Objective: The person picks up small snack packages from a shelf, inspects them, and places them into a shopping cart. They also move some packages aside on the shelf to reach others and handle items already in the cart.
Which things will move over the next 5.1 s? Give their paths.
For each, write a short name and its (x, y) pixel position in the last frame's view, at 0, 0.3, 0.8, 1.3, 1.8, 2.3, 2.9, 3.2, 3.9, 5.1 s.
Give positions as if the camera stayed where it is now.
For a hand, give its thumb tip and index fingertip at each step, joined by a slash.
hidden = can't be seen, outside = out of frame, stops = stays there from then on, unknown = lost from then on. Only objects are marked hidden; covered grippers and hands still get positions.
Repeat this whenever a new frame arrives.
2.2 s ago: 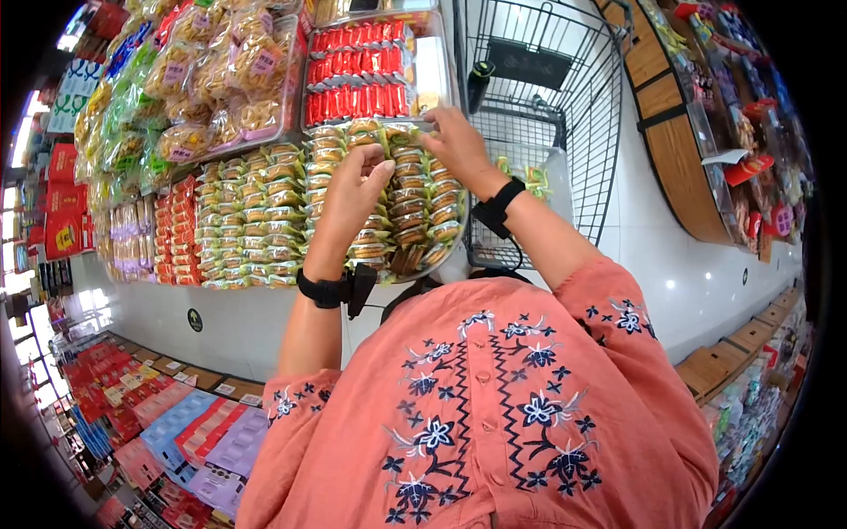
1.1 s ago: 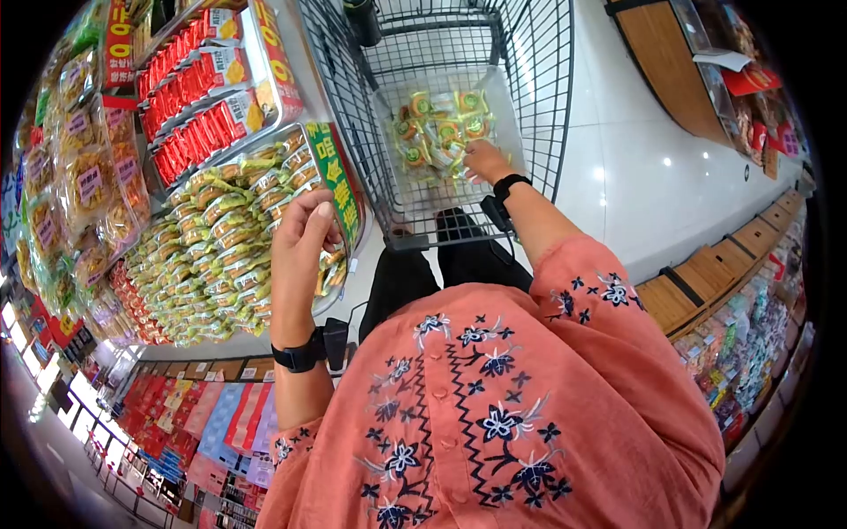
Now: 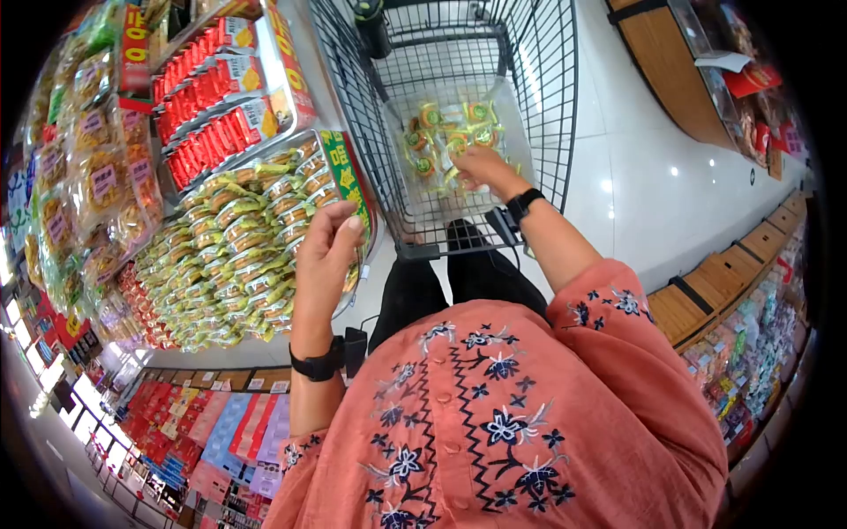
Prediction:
small green-yellow wrapped cake: (454, 173) (424, 188) (288, 240) (257, 263) (273, 256) (261, 202) (252, 191) (247, 202) (249, 192) hidden
left hand: (356, 221)/(358, 208) (406, 238)/(380, 182) (289, 264)/(302, 235) (259, 285)/(261, 254) (273, 269)/(245, 238) (219, 263)/(196, 237) (222, 255)/(202, 231) (242, 239)/(220, 216) (263, 236)/(240, 205) (350, 240)/(350, 213)
right hand: (453, 158)/(457, 167) (441, 182)/(441, 189) (345, 209)/(347, 200) (270, 265)/(278, 249) (290, 266)/(272, 229) (282, 210)/(277, 185) (266, 195)/(271, 178) (270, 188)/(279, 175) (272, 192)/(277, 183) (485, 128)/(484, 125)

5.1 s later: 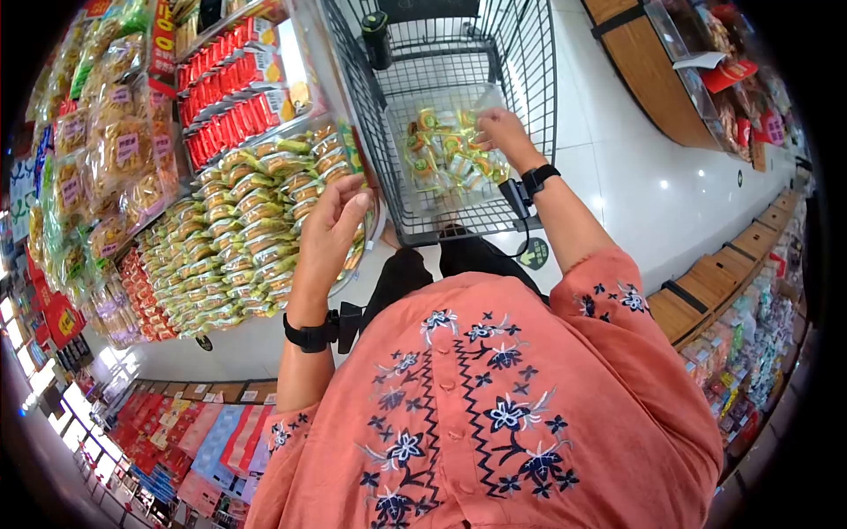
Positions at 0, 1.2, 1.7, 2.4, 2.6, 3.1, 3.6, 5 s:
small green-yellow wrapped cake: hidden (458, 172) (441, 138) (310, 191) (304, 201) (310, 148) (285, 187) (276, 176)
left hand: (362, 196)/(361, 179) (409, 187)/(405, 179) (420, 179)/(424, 131) (304, 204)/(316, 193) (291, 216)/(298, 201) (276, 175)/(256, 148) (242, 194)/(230, 177) (285, 209)/(271, 176)
right hand: (477, 121)/(476, 120) (466, 167)/(467, 167) (462, 130)/(453, 139) (324, 179)/(330, 173) (316, 200)/(322, 186) (327, 153)/(333, 127) (302, 191)/(299, 172) (302, 167)/(305, 139)

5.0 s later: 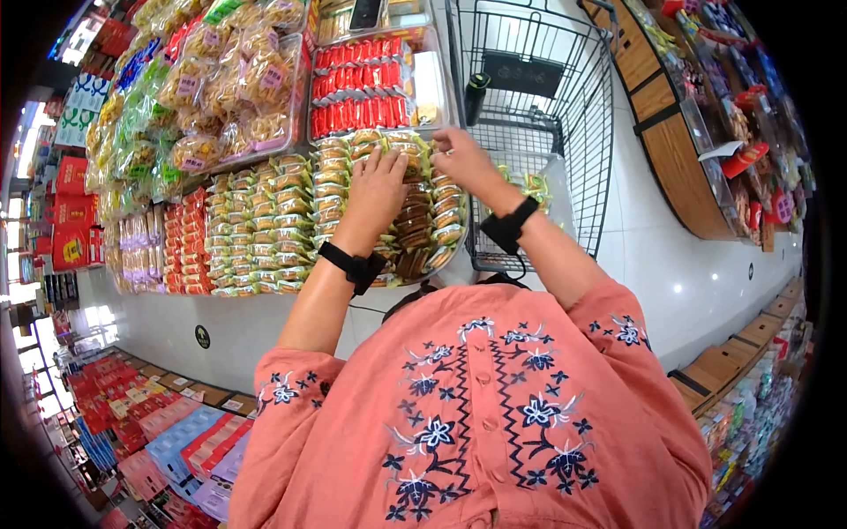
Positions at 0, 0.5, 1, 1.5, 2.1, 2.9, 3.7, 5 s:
small green-yellow wrapped cake: hidden hidden hidden hidden hidden (533, 224) (532, 223) (493, 162)
left hand: (403, 187)/(404, 154) (410, 193)/(411, 163) (419, 190)/(416, 159) (469, 197)/(467, 167) (492, 199)/(491, 178) (490, 199)/(488, 182) (492, 197)/(492, 182) (489, 186)/(483, 168)
right hand: (432, 158)/(437, 139) (728, 429)/(710, 418) (758, 395)/(740, 389) (748, 243)/(733, 254) (544, 212)/(540, 213) (530, 233)/(532, 232) (520, 236)/(520, 237) (525, 147)/(508, 156)

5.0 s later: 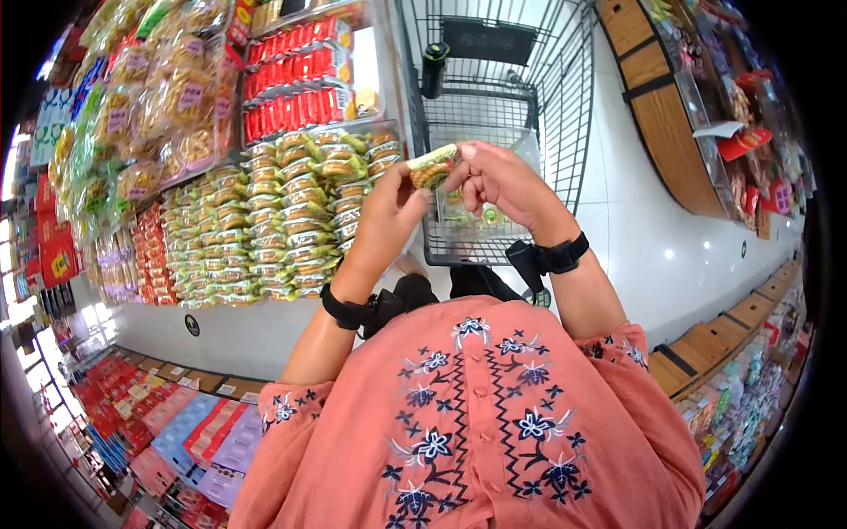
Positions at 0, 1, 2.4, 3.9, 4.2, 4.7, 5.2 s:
small green-yellow wrapped cake: (431, 167) (342, 190) (333, 178) hidden hidden hidden hidden
left hand: (426, 197)/(421, 173) (288, 223)/(284, 205) (334, 225)/(325, 190) (444, 206)/(441, 190) (469, 200)/(464, 186) stops
right hand: (466, 150)/(449, 158) (356, 201)/(360, 183) (350, 188)/(345, 172) (532, 209)/(529, 207) (526, 212)/(519, 214) (522, 215)/(516, 219) (536, 193)/(523, 192)

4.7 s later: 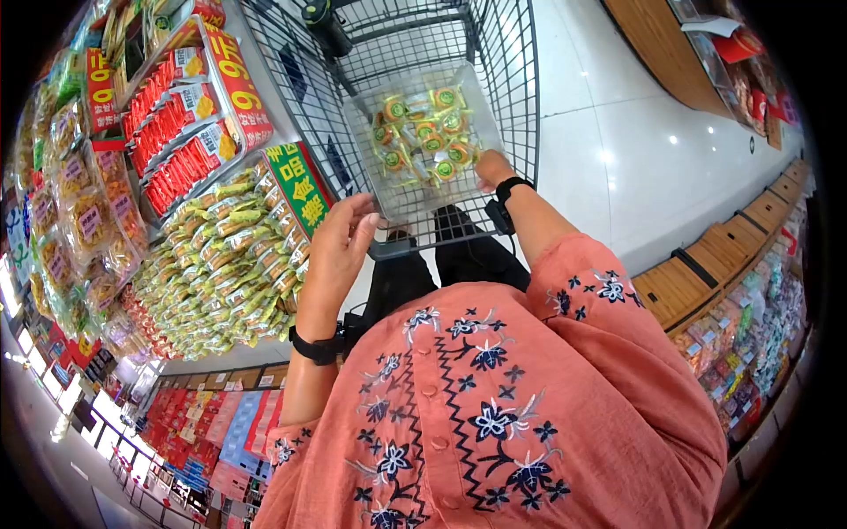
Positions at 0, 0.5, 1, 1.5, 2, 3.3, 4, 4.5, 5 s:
small green-yellow wrapped cake: (478, 159) (465, 158) (325, 209) (281, 276) (263, 288) (239, 255) hidden hidden hidden
left hand: (373, 217)/(368, 198) (374, 212)/(368, 192) (300, 225)/(313, 198) (267, 292)/(268, 266) (224, 309)/(218, 289) (233, 269)/(218, 255) (249, 275)/(222, 258) (244, 266)/(219, 250) (250, 261)/(225, 246)
right hand: (480, 164)/(475, 167) (476, 154)/(463, 152) (381, 206)/(358, 199) (290, 283)/(290, 251) (268, 292)/(271, 269) (254, 260)/(242, 245) (273, 250)/(269, 230) (430, 132)/(430, 124) (414, 161)/(413, 156)

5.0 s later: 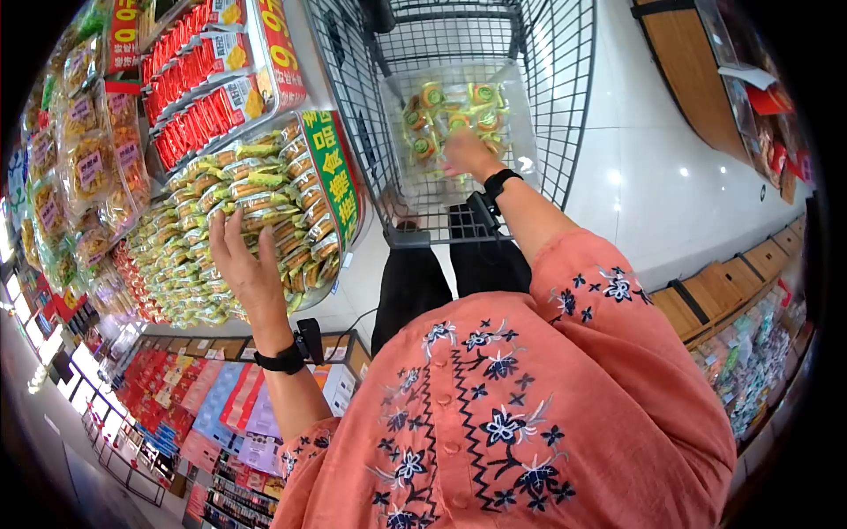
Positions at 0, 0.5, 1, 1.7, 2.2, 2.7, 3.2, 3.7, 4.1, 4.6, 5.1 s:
small green-yellow wrapped cake: (422, 148) (422, 150) (431, 140) (357, 257) (268, 252) (258, 253) (259, 240) hidden hidden hidden hidden
left hand: (262, 232)/(238, 212) (266, 236)/(237, 210) (264, 236)/(237, 216) (257, 237)/(234, 229) (233, 273)/(215, 264) (254, 288)/(237, 280) (262, 277)/(246, 263) (264, 278)/(246, 258) (303, 315)/(289, 297) (468, 156)/(457, 136) (431, 99)/(415, 97)
right hand: (442, 152)/(441, 147) (424, 147)/(433, 149) (437, 136)/(438, 139) (354, 280)/(354, 247) (284, 264)/(268, 252) (276, 250)/(271, 234) (277, 245)/(281, 229) (283, 255)/(290, 239) (328, 247)/(335, 234) (513, 169)/(510, 162) (528, 168)/(523, 168)

